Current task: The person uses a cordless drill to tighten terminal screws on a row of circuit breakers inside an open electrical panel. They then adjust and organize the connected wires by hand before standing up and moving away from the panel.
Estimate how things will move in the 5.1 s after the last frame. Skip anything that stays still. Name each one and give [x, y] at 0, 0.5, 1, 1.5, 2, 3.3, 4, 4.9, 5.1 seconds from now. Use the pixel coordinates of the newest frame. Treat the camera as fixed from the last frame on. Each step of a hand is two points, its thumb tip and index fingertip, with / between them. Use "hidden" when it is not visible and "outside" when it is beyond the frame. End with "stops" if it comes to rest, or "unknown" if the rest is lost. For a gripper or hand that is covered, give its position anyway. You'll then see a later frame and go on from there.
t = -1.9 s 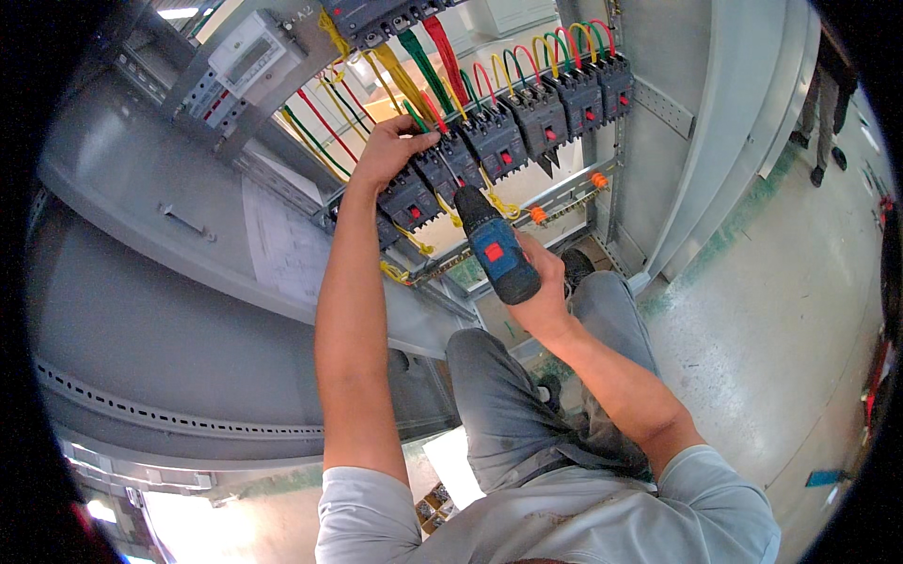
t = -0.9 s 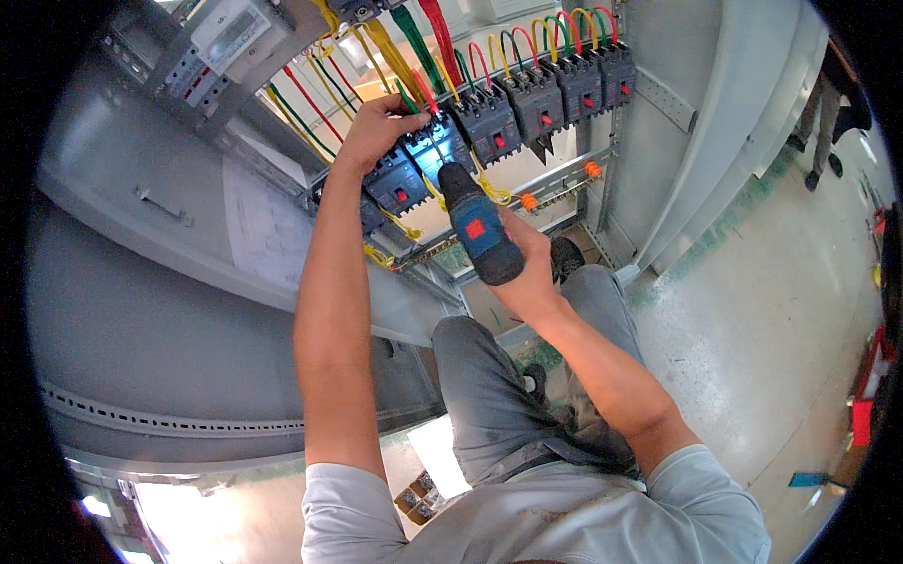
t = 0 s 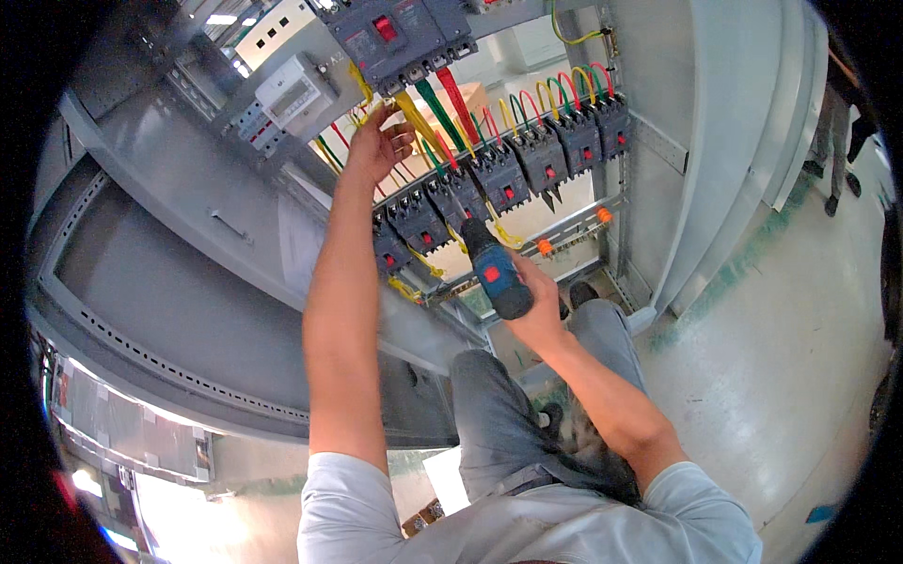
blue and black cordless drill: [495, 272] [510, 285] [514, 286] [500, 275] [471, 273] [475, 275] [475, 277] [482, 280] [482, 280]
thick yellow wire: [394, 124] [398, 151] [416, 149] stops
left hand: [381, 107]/[399, 107] [391, 128]/[414, 159] [433, 149]/[429, 152] [433, 172]/[432, 160] [436, 179]/[431, 164] [425, 163]/[431, 163] [423, 157]/[426, 151] [428, 168]/[427, 160] [425, 168]/[424, 158]
right hand: [497, 286]/[504, 250] [495, 309]/[504, 277] [497, 309]/[506, 274] [486, 294]/[497, 274] [464, 290]/[483, 233] [472, 293]/[488, 241] [474, 295]/[488, 242] stops

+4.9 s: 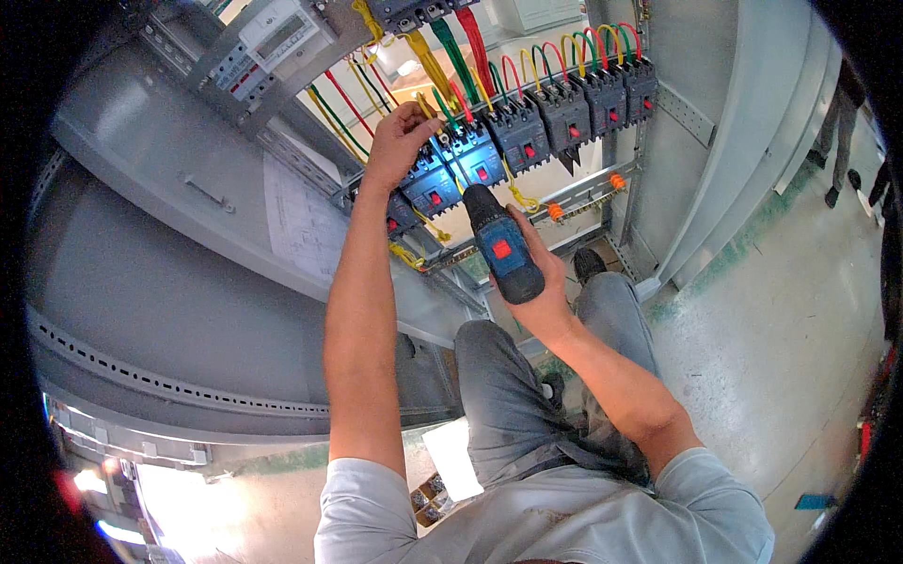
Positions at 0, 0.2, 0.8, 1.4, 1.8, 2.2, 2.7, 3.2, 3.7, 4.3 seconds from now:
blue and black cordless drill: [502, 247] [503, 247] [503, 249] [499, 242] [502, 238] [491, 239] [500, 237] [493, 240] [482, 235] [486, 243]
left hand: [438, 122]/[436, 114] [434, 122]/[432, 112] [441, 127]/[439, 114] [441, 129]/[436, 122] [444, 126]/[440, 118] [435, 122]/[426, 112] [435, 104]/[428, 103] [430, 103]/[427, 99] [446, 123]/[436, 121] [455, 132]/[453, 125]
right hand: [496, 268]/[517, 205] [498, 266]/[518, 205] [499, 269]/[518, 207] [501, 259]/[518, 204] [492, 264]/[501, 224] [487, 258]/[495, 222] [489, 257]/[503, 216] [480, 264]/[495, 224] [485, 258]/[498, 210] [477, 265]/[499, 210]

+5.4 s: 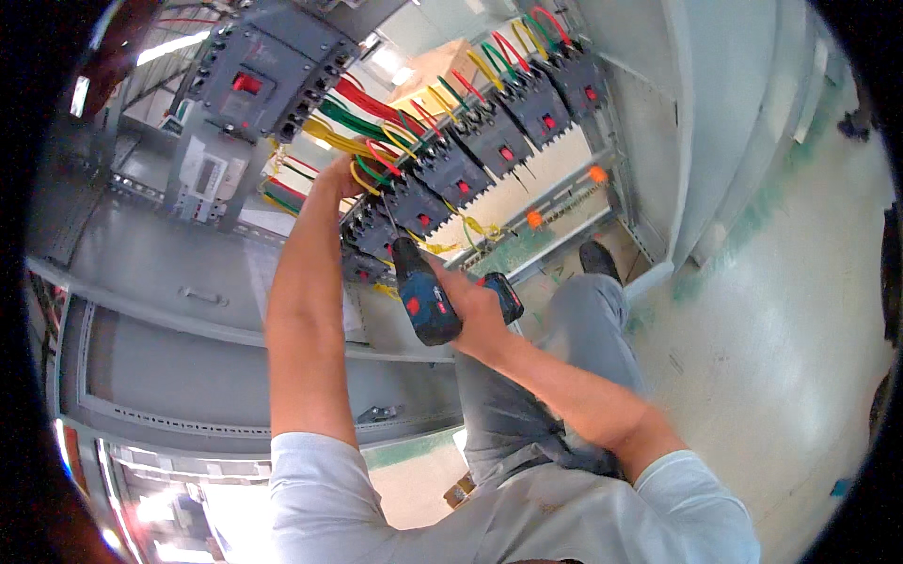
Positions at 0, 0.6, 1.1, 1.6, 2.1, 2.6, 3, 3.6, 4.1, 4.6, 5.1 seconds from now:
blue and black cordless drill: [425, 296] [434, 289] [439, 295] [431, 286] [431, 284] [428, 293] [432, 295] [438, 294] [441, 297] [446, 300] [435, 295]
red wire: hidden [320, 147] [338, 154] [337, 170] [361, 189] [345, 200] [354, 179] [360, 174] stops
left hand: [368, 135]/[378, 149] [351, 148]/[356, 151] [325, 137]/[342, 140] [337, 155]/[367, 174] [357, 173]/[366, 177] [342, 182]/[352, 185] [360, 175]/[362, 173] [382, 182]/[375, 175] [386, 183]/[380, 178] stops

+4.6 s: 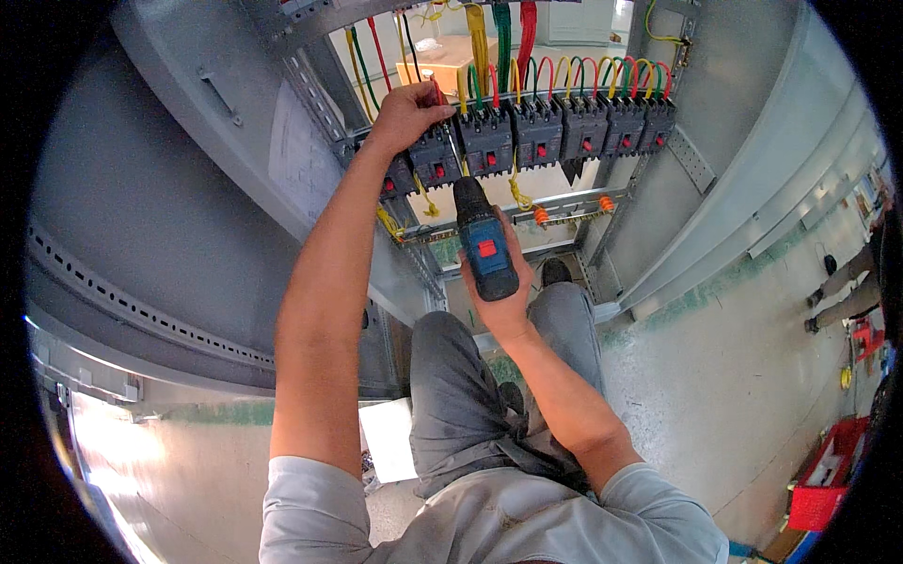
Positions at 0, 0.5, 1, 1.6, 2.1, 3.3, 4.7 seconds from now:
blue and black cordless drill: [485, 244] [479, 234] [476, 227] [471, 226] [464, 232] [465, 245] [452, 235]
thin dark green wire: [411, 47] [411, 47] [411, 47] [411, 47] [411, 47] [407, 56] [420, 88]
left hand: [451, 112]/[441, 107] [450, 115]/[443, 107] [448, 112]/[441, 104] [442, 93]/[421, 75] [441, 87]/[431, 83] [394, 31]/[410, 59] [431, 100]/[420, 95]
right hand: [467, 259]/[499, 210] [470, 251]/[498, 204] [460, 252]/[481, 212] [458, 247]/[479, 209] [453, 247]/[475, 204] [454, 263]/[477, 220] [441, 249]/[475, 195]

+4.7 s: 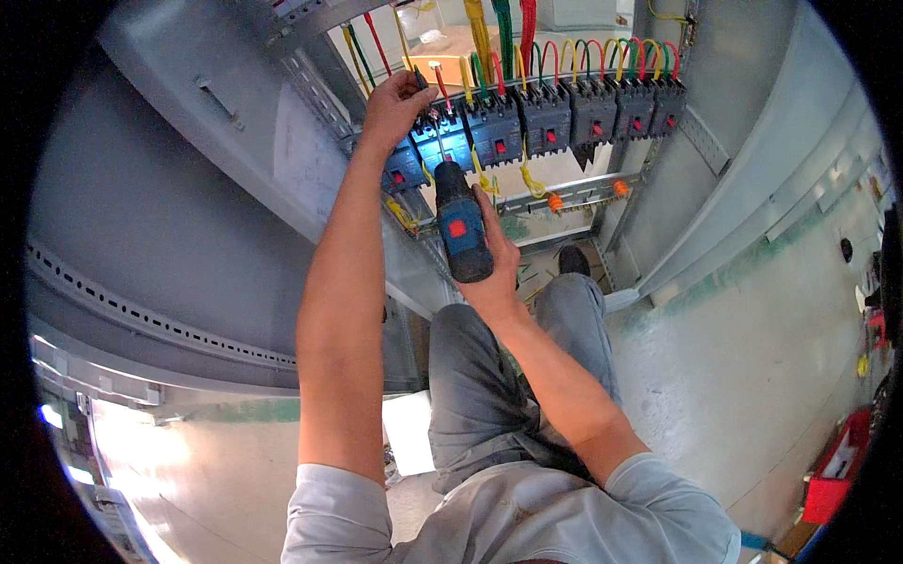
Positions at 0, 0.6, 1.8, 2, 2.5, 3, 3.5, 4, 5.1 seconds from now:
blue and black cordless drill: [461, 227] [469, 230] [472, 233] [468, 232] [463, 230] [457, 226] [426, 231] [448, 248] [603, 256]
left hand: [434, 91]/[422, 87] [433, 91]/[421, 88] [435, 99]/[424, 94] [435, 99]/[425, 92] [436, 97]/[429, 92] [432, 99]/[423, 95] [386, 88]/[389, 105] [381, 82]/[382, 106] [425, 54]/[429, 94]
right hand: [452, 241]/[483, 185] [457, 249]/[490, 192] [461, 251]/[494, 192] [460, 252]/[493, 194] [461, 247]/[474, 208] [449, 243]/[465, 203] [424, 256]/[448, 206] [439, 267]/[467, 209] [570, 275]/[575, 270]

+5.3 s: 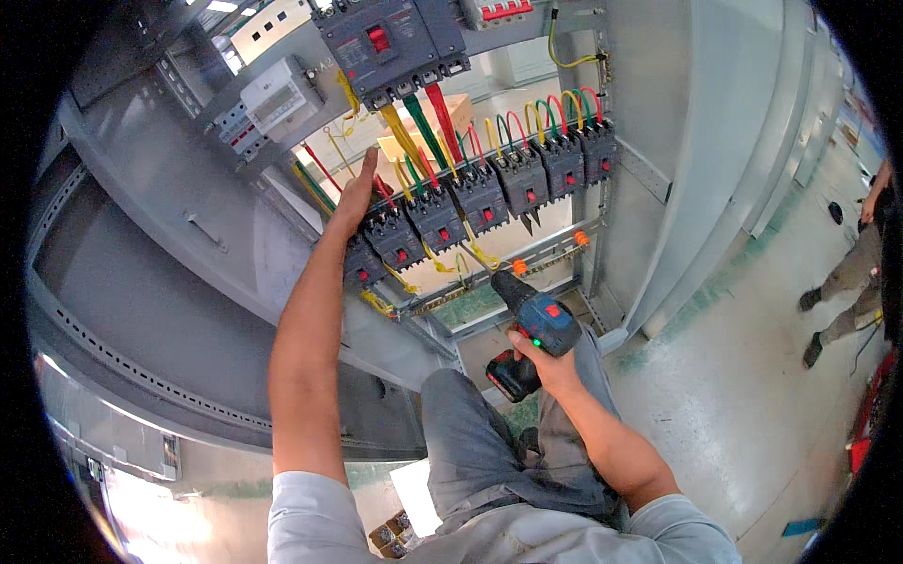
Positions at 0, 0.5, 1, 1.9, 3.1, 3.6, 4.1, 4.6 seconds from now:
blue and black cordless drill: [540, 314] [540, 311] [542, 316] [520, 313] [542, 314] [541, 318] [546, 317] [541, 322]
thin yellow wire: [340, 152] [340, 152] [359, 160] [390, 174] [350, 181] [347, 195] [355, 197] [357, 193]
left hand: [370, 152]/[386, 186] [372, 150]/[387, 182] [393, 169]/[391, 161] [383, 181]/[386, 176] [339, 145]/[357, 180] [347, 177]/[363, 182] [371, 199]/[366, 189] [372, 200]/[366, 191]
right hand: [515, 337]/[522, 333] [516, 334]/[520, 329] [511, 339]/[517, 333] [499, 332]/[505, 325] [518, 338]/[522, 331] [516, 341]/[522, 336] [520, 341]/[526, 334] [516, 346]/[520, 339]

